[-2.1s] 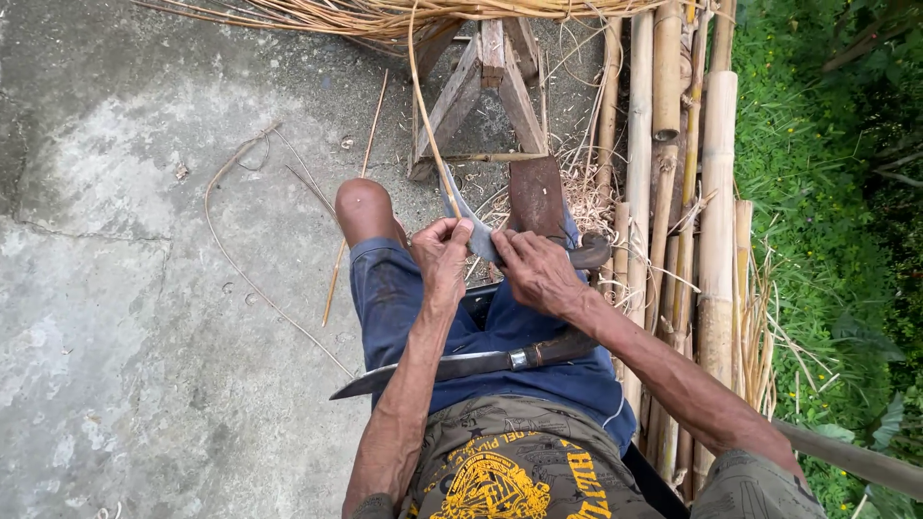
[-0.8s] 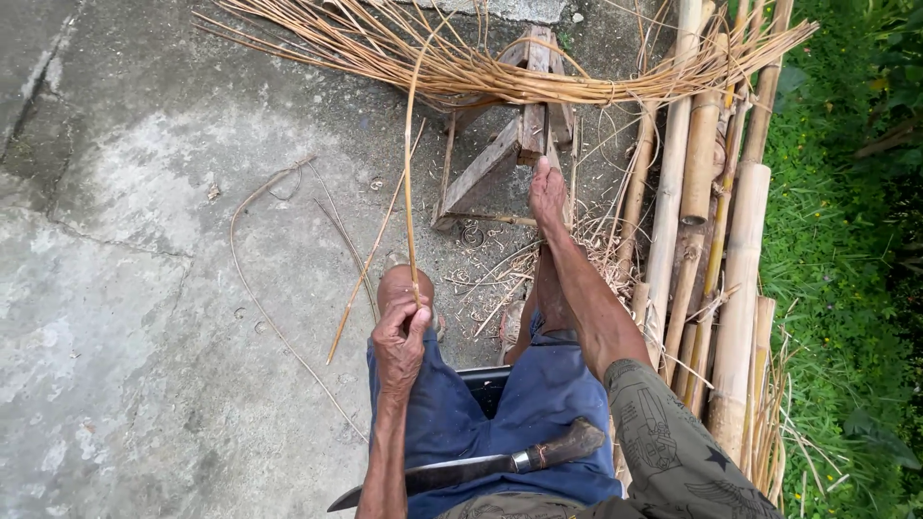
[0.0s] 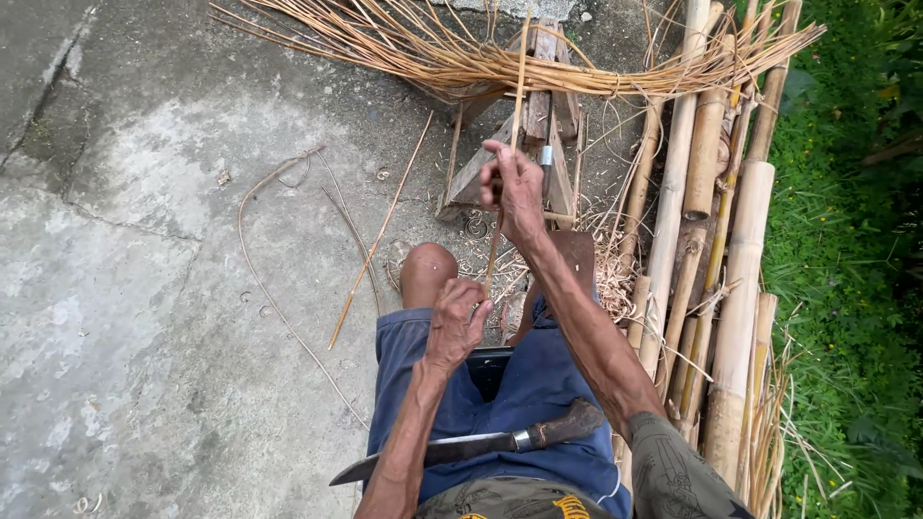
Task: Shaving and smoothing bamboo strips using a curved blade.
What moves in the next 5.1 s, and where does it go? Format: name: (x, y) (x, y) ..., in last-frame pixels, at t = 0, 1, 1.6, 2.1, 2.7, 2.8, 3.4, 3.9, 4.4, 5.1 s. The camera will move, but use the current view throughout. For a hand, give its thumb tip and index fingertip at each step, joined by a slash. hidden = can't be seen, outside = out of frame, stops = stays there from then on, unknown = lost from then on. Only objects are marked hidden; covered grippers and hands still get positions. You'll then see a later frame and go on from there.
long machete with dark handle: (473, 445) (473, 445) (473, 445) (473, 445) (473, 445) (473, 445) (486, 404) (615, 296) (665, 254) (602, 247)
long thin bamboo strip: (515, 130) (656, 170) (479, 289) (460, 304) (566, 310) (580, 306) (513, 287) (537, 293) (551, 288) (582, 265)
left hand: (486, 302)/(480, 294) (431, 249)/(420, 251) (316, 272)/(313, 268) (225, 495)/(222, 481) (485, 369)/(513, 365) (514, 353)/(532, 352) (490, 326)/(504, 324) (519, 320)/(521, 332) (534, 314)/(537, 324) (578, 271)/(578, 286)
right hand: (512, 150)/(491, 145) (641, 189)/(623, 169) (608, 315)/(576, 295) (678, 253)/(654, 224) (673, 257)/(653, 241) (687, 248)/(678, 224) (524, 419)/(554, 399) (626, 303)/(626, 326) (662, 269)/(644, 287) (612, 267)/(639, 270)

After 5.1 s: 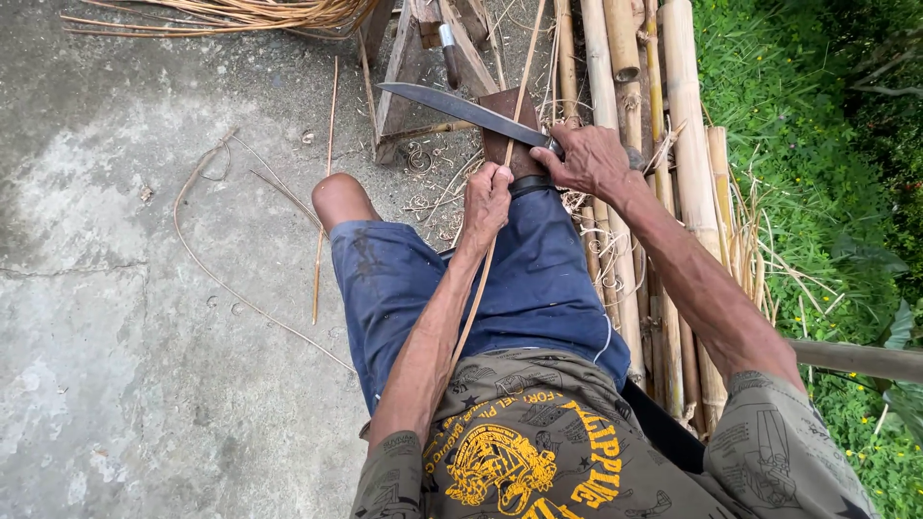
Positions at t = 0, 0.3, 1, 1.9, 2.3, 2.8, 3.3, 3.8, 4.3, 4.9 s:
long machete with dark handle: (505, 127) (505, 123) (499, 133) (500, 138) (499, 142) (501, 144) (495, 148) (590, 117) (655, 230) (742, 83)
long thin bamboo strip: (508, 161) (512, 149) (508, 156) (504, 187) (497, 212) (484, 263) (468, 302) (446, 306) (468, 258) (481, 199)
left hand: (505, 168)/(511, 184) (510, 156)/(515, 174) (507, 162)/(509, 173) (502, 193)/(505, 204) (496, 216)/(496, 226) (478, 272)/(477, 281) (465, 312)/(466, 319) (439, 325)/(444, 335) (467, 265)/(470, 276) (475, 209)/(479, 214)
right hand: (535, 152)/(563, 147) (525, 143)/(558, 144) (527, 151)/(554, 150) (523, 156)/(550, 156) (524, 159)/(548, 158) (528, 161)/(547, 155) (526, 162)/(547, 162) (594, 133)/(588, 164) (670, 240)/(708, 247) (775, 116)/(814, 104)

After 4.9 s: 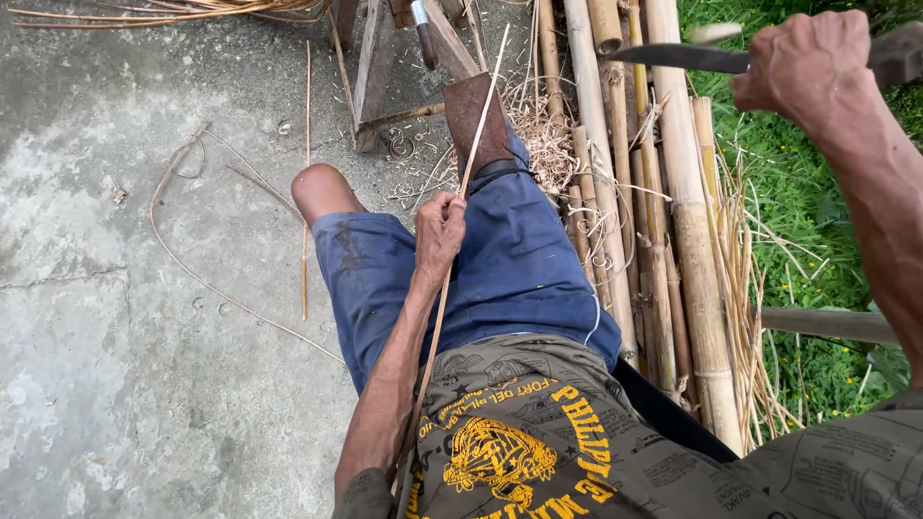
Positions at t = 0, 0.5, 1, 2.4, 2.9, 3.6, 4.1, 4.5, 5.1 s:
long machete with dark handle: (721, 61) (722, 57) (500, 107) (472, 120) (470, 117) (467, 124) (537, 92) (484, 96) (481, 96)
long thin bamboo strip: (463, 190) (466, 183) (486, 152) (478, 173) (474, 193) (468, 227) (466, 208) (469, 183) (471, 185)
left hand: (458, 201)/(462, 206) (462, 196)/(470, 196) (485, 160)/(489, 168) (480, 176)/(483, 193) (475, 200)/(477, 216) (468, 239)/(472, 255) (462, 216)/(467, 233) (469, 189)/(474, 204) (470, 197)/(474, 210)
right hand: (754, 91)/(792, 78) (732, 80)/(788, 87) (531, 131)/(551, 143) (499, 139)/(518, 133) (495, 136)/(504, 123) (492, 140)/(500, 125) (548, 112)/(548, 140) (509, 120)/(525, 120) (507, 120)/(524, 125)

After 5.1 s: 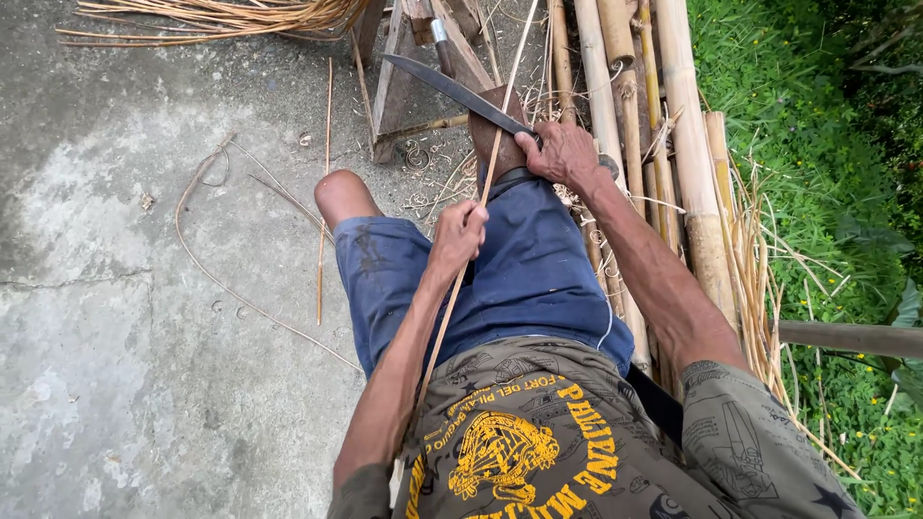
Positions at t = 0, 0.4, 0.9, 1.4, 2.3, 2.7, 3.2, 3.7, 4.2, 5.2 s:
long machete with dark handle: (495, 115) (486, 129) (489, 141) (487, 136) (498, 116) (544, 98) (500, 110) (488, 139) (490, 138) (502, 116)
long thin bamboo strip: (483, 199) (483, 183) (490, 186) (485, 209) (472, 275) (469, 224) (478, 216) (496, 160) (494, 185) (474, 279)
left hand: (482, 211)/(485, 224) (482, 192)/(486, 207) (491, 189)/(495, 203) (485, 215)/(489, 230) (471, 289)/(476, 304) (464, 234)/(469, 248) (476, 221)/(481, 235) (496, 165)/(500, 179) (495, 190)/(500, 204) (472, 290)/(476, 304)
right hand: (520, 138)/(536, 143) (514, 146)/(535, 147) (512, 152)/(538, 151) (510, 150)/(533, 150) (514, 139)/(531, 141) (554, 121)/(555, 144) (522, 133)/(539, 138) (514, 151)/(536, 146) (514, 154)/(535, 150) (519, 137)/(534, 139)

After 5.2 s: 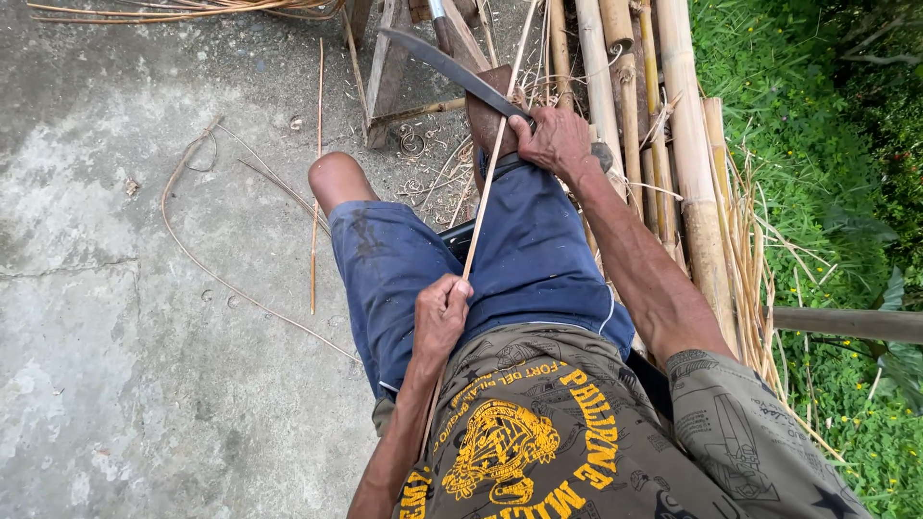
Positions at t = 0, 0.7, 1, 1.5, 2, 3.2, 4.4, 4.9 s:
long machete with dark handle: (493, 99) (483, 112) (485, 109) (509, 78) (549, 67) (550, 71) (502, 91) (492, 95)
long thin bamboo strip: (467, 270) (479, 193) (477, 195) (471, 249) (449, 285) (441, 287) (502, 127) (480, 187)
left hand: (465, 281)/(470, 294) (478, 199)/(479, 209) (478, 201)/(482, 214) (467, 265)/(473, 279) (445, 297)/(454, 312) (435, 298)/(445, 312) (501, 132)/(505, 152) (480, 196)/(483, 209)
right hand: (512, 122)/(527, 124) (510, 129)/(537, 133) (504, 124)/(526, 126) (525, 112)/(540, 122) (557, 83)/(557, 120) (541, 89)/(539, 85) (529, 108)/(546, 116) (520, 116)/(539, 120)

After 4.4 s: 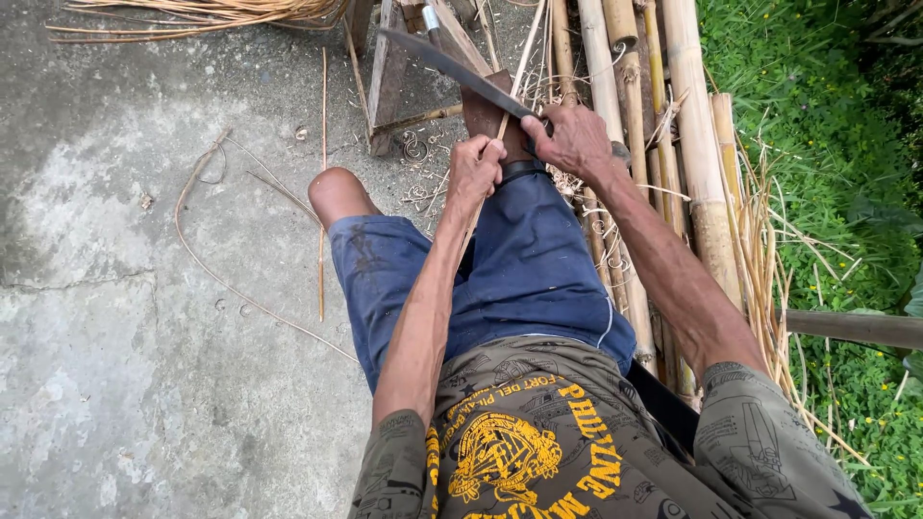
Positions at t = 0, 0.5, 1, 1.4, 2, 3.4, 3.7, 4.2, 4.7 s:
long machete with dark handle: (500, 99) (491, 104) (483, 126) (481, 124) (480, 125) (549, 72) (536, 78) (502, 99) (499, 92)
long thin bamboo strip: (500, 136) (480, 194) (491, 157) (486, 174) (483, 193) (458, 278) (474, 201) (497, 137) (479, 193)
left hand: (499, 141)/(504, 160) (480, 204)/(483, 217) (494, 163)/(497, 178) (489, 178)/(493, 194) (484, 198)/(486, 212) (455, 290)/(457, 301) (475, 213)/(477, 229) (497, 146)/(492, 159) (483, 201)/(483, 212)
right hand: (528, 116)/(545, 123) (519, 124)/(538, 127) (510, 138)/(526, 128) (508, 140)/(529, 135) (506, 140)/(529, 138) (554, 95)/(562, 123) (552, 102)/(553, 133) (526, 122)/(539, 123) (522, 117)/(534, 119)

